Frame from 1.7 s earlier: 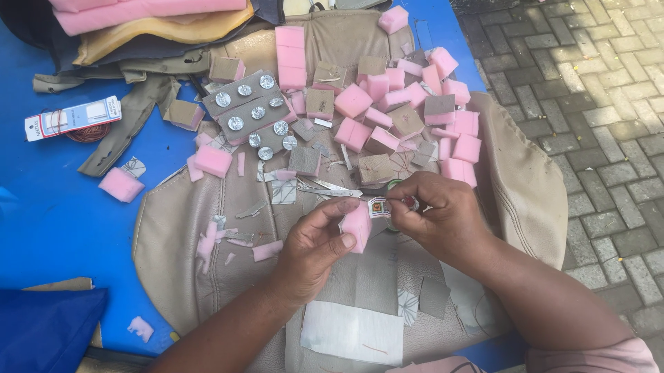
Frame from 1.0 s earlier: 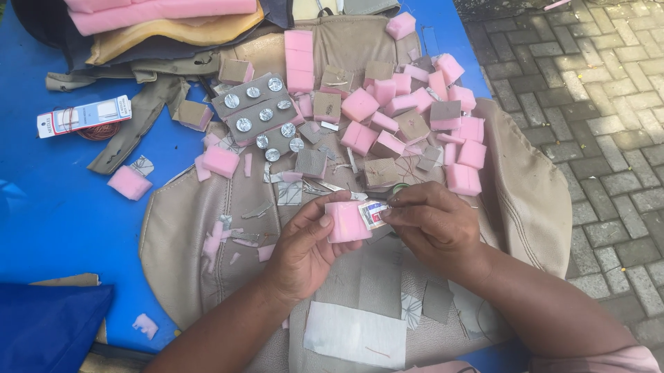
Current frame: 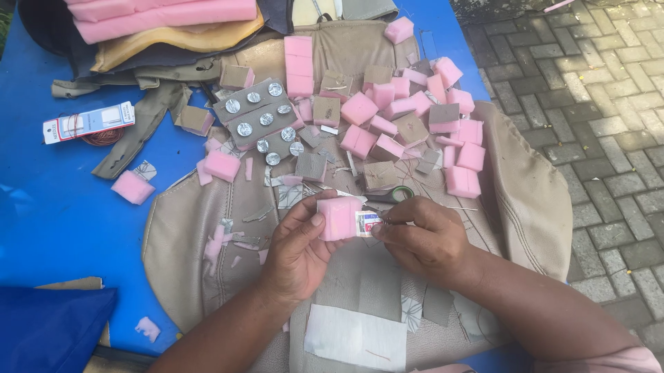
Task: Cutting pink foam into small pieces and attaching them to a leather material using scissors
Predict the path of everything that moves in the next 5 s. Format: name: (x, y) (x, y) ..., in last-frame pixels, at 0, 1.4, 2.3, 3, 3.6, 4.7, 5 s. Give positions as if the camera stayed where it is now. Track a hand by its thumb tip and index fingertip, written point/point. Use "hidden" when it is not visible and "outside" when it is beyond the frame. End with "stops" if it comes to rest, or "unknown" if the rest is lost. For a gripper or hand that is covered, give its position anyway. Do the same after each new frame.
pink foam cube: (338, 219) (343, 212) (358, 224) (358, 222) (360, 225) (349, 223) (367, 228)
crumpled glue tube: (368, 223) (359, 275) stops
gray leather square: hidden (376, 234) (376, 234) (376, 232) (376, 234) (357, 220) (369, 238)
left hand: (319, 219)/(331, 194) (325, 220)/(335, 190) (349, 236)/(357, 205) (351, 236)/(356, 206) (352, 238)/(358, 207) (332, 234)/(335, 196) (367, 246)/(359, 201)
right hand: (380, 223)/(380, 234) (389, 224)/(381, 217) (384, 218)/(379, 211) (383, 217)/(378, 210) (380, 221)/(380, 211) (351, 244)/(351, 205) (374, 239)/(366, 210)

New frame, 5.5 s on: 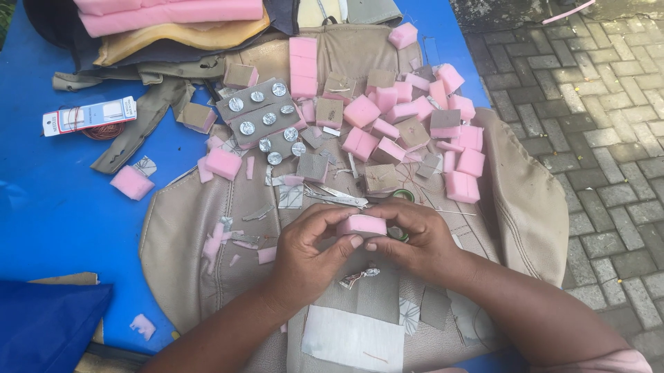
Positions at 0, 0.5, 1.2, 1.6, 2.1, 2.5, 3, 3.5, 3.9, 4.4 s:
pink foam cube: (362, 226) (366, 233) (367, 241) (381, 252) (364, 222) (362, 217) (395, 178) (431, 196) stops
gray leather square: (362, 235) hidden hidden hidden (367, 231) (365, 230) (395, 185) (431, 199) stops
left hand: (359, 236)/(355, 212) (365, 250)/(353, 207) (355, 248)/(354, 227) (357, 254)/(356, 240) (354, 235)/(347, 202) (350, 236)/(344, 192) (333, 217)/(335, 200) (353, 230)/(357, 224) (314, 220)/(365, 216) (335, 232)/(341, 198)
right hand: (367, 246)/(365, 217) (374, 247)/(367, 221) (374, 264)/(372, 212) (382, 265)/(384, 234) (393, 224)/(389, 202) (380, 227)/(375, 194) (400, 189)/(408, 155) (419, 184)/(422, 167) (344, 331)/(331, 248) (365, 292)/(365, 206)

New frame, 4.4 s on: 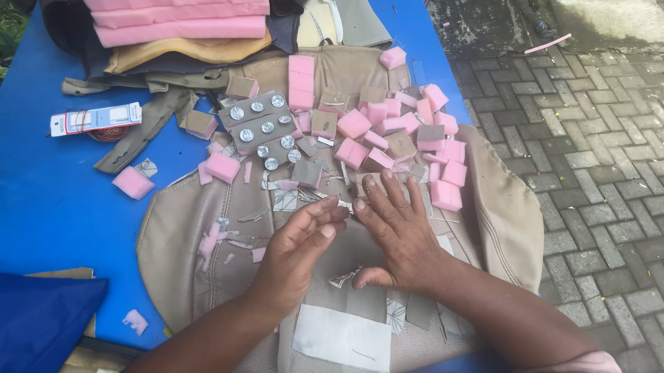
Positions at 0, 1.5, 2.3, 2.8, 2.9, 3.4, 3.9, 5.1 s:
crumpled glue tube: (344, 278) (344, 278) (344, 278) (344, 278) (344, 278) (344, 278) (344, 278) (357, 234)
left hand: (329, 229)/(336, 200) (327, 230)/(328, 236) (327, 232)/(322, 239) (326, 233)/(320, 241) (324, 233)/(318, 240) (336, 221)/(340, 224) (312, 211)/(346, 232) (346, 242)/(339, 186)
right hand: (356, 287)/(357, 206) (333, 325)/(324, 248) (331, 326)/(321, 248) (334, 325)/(324, 248) (335, 326)/(319, 251) (348, 322)/(333, 241) (356, 256)/(353, 242) (365, 249)/(360, 233)

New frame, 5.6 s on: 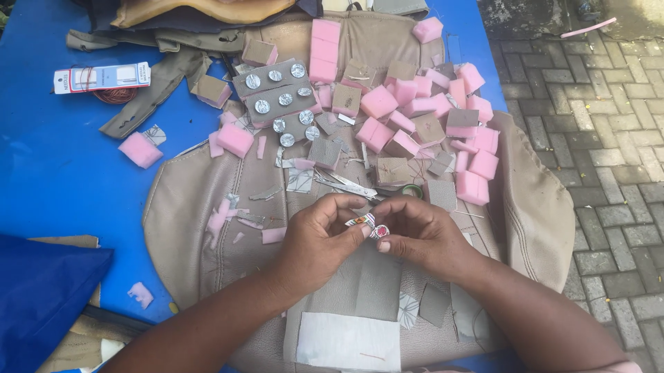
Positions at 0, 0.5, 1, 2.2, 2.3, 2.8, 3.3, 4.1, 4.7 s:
pink foam cube: (440, 195) (440, 195) (440, 195) (440, 195) (440, 195) (443, 195) (396, 228) (374, 217) (380, 160)
crumpled glue tube: (368, 226) (379, 225) (356, 260) stops
gray leather square: (441, 195) (441, 195) (441, 195) (441, 195) (441, 195) (444, 195) (422, 205) (376, 225) (381, 165)
foam cube with gray leather: (326, 153) (326, 153) (326, 153) (353, 190) (353, 192) (332, 188) (322, 164) stops
left hand: (367, 228)/(366, 206) (373, 229)/(370, 229) (317, 175)/(331, 182) (353, 204)/(347, 177) (352, 204)/(346, 179) (321, 183)/(323, 165) (385, 253)/(380, 204) (369, 229)/(367, 202) (342, 197)/(352, 211)
right hand: (375, 243)/(369, 217) (385, 219)/(382, 220) (380, 228)/(378, 221) (352, 204)/(351, 189) (349, 205)/(344, 186) (442, 203)/(435, 179) (394, 247)/(393, 200) (379, 247)/(374, 205) (395, 164)/(397, 135)

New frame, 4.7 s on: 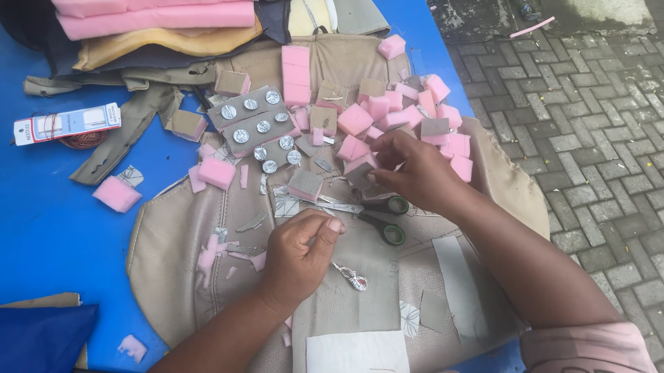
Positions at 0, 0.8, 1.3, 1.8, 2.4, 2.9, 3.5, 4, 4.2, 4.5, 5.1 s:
pink foam cube: (362, 176) (317, 153) stops
gray leather square: (363, 180) (317, 153) stops
foam cube with tan leather: (376, 183) (375, 182) (342, 207) (338, 210) (348, 218) (352, 170) hidden hidden hidden hidden (348, 164)
foam cube with tan leather: (232, 83) (232, 83) (232, 83) (232, 83) (232, 83) (232, 83) (225, 75) (304, 170) (316, 185) (305, 192) (340, 198)
left hand: (330, 219)/(341, 230) (326, 216)/(332, 213) (337, 224)/(329, 196) (330, 232)/(324, 199) (343, 227)/(341, 210) (339, 226)/(342, 209) (338, 226)/(342, 224) (310, 200)/(303, 179) (324, 215)/(322, 179) (301, 198)/(293, 176) (310, 206)/(303, 174)
right hand: (376, 177)/(375, 149) (382, 193)/(369, 166) (357, 215)/(351, 199) (357, 209)/(359, 211) (353, 234)/(347, 194) (357, 163)/(353, 142) (229, 83)/(224, 67) (309, 172)/(296, 150) (327, 207)/(322, 174) (309, 212)/(309, 184) (308, 81)/(305, 78)

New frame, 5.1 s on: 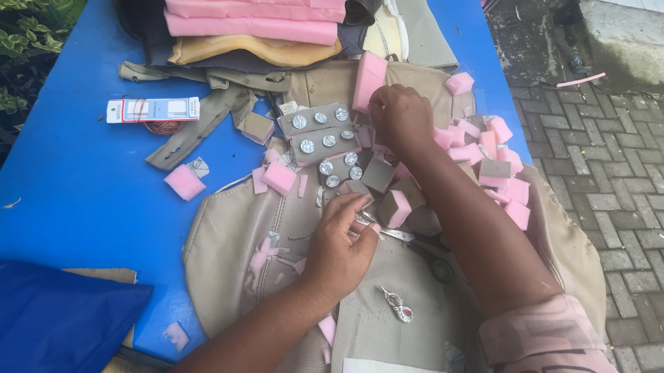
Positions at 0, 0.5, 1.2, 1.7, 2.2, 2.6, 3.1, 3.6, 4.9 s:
long pink foam strip: (369, 82) (372, 91) (412, 237) (419, 269) (391, 257) (368, 242) (371, 241) (367, 245) (377, 264)
green-handled scissors: (412, 239) (412, 239) (412, 239) (412, 239) (481, 267) (505, 263) (428, 271) (426, 275) (426, 286)
left hand: (371, 228)/(368, 195) (362, 221)/(366, 201) (388, 239)/(379, 226) (402, 275)/(399, 256) (393, 264)/(385, 232) (369, 247)/(365, 229) (370, 258)/(363, 257) (368, 260)/(356, 264) (375, 292)/(370, 296)
right hand: (376, 105)/(375, 102) (357, 115)/(376, 96) (426, 238)/(419, 210) (456, 264)/(432, 237) (466, 264)/(466, 249) (524, 297)/(516, 287) (440, 326)/(448, 289) (431, 324)/(449, 298) (420, 328)/(429, 305)

